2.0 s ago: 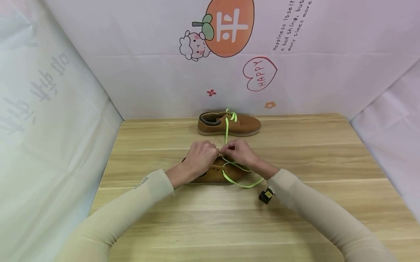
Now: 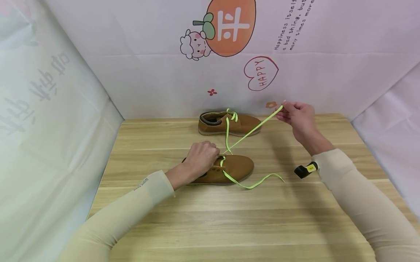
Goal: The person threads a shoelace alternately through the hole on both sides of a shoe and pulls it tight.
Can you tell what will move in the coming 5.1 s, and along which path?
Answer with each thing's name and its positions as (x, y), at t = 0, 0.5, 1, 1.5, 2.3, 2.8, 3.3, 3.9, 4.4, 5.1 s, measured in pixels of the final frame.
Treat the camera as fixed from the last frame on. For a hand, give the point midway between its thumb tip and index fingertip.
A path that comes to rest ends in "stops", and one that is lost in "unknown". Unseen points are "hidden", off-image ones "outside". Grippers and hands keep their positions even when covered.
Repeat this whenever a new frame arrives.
neon green shoelace: (225, 162) (224, 160) (224, 160) (225, 160) (225, 160) (225, 160) (225, 161) (229, 174) (230, 177) (231, 181)
left hand: (217, 155) (217, 155) (218, 155) (219, 155) (220, 152) (221, 166) stops
right hand: (287, 103) (293, 105) (297, 104) (296, 102) (279, 113) (269, 124) (261, 138) (249, 158) (236, 173) (228, 177)

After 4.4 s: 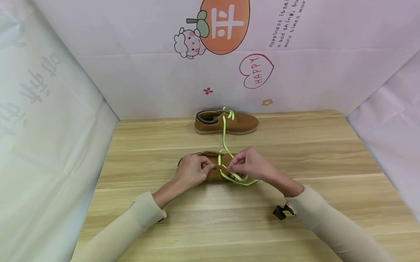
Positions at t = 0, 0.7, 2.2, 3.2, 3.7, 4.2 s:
right hand: (233, 171) (225, 176) (223, 168) (220, 171) (219, 169) (218, 160)

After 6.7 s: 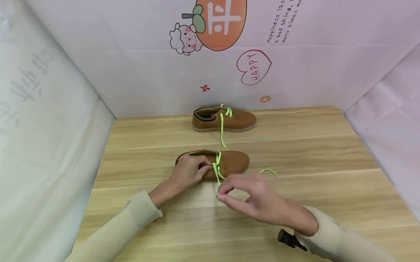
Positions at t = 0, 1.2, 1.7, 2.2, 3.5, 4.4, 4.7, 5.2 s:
left hand: (215, 167) (215, 168) (215, 168) (216, 166) (214, 153) stops
right hand: (222, 198) (215, 224) (219, 220) (236, 202) (279, 175) (273, 165) (265, 161) (256, 150)

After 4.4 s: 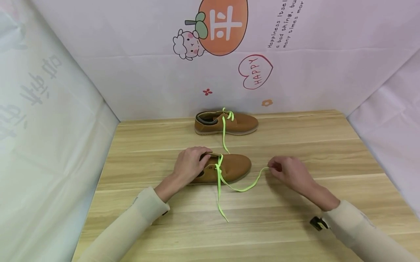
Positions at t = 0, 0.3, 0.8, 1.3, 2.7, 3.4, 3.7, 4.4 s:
right hand: (274, 169) (266, 164) (258, 153) (245, 145) (222, 150) (220, 155) (219, 156) (220, 152)

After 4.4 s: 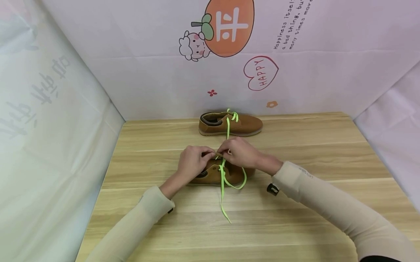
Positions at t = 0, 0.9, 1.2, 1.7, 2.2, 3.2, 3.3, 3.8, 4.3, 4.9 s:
neon green shoelace: (224, 177) (223, 177) (224, 177) (224, 172) (223, 170) stops
right hand: (224, 153) (219, 157) (220, 155) (220, 144) (216, 138) (215, 142) (216, 143) (217, 145) (223, 143) (231, 147)

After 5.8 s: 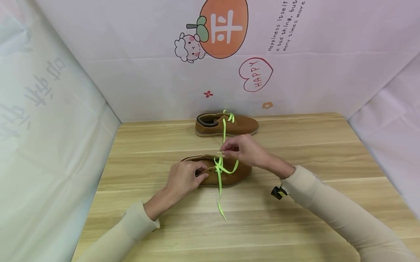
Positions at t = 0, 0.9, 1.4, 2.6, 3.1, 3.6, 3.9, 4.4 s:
neon green shoelace: (220, 170) (220, 173) (220, 179) (221, 187) (221, 188) (223, 191) stops
right hand: (226, 154) (222, 162) (221, 166) (219, 171) (216, 171) (214, 175) stops

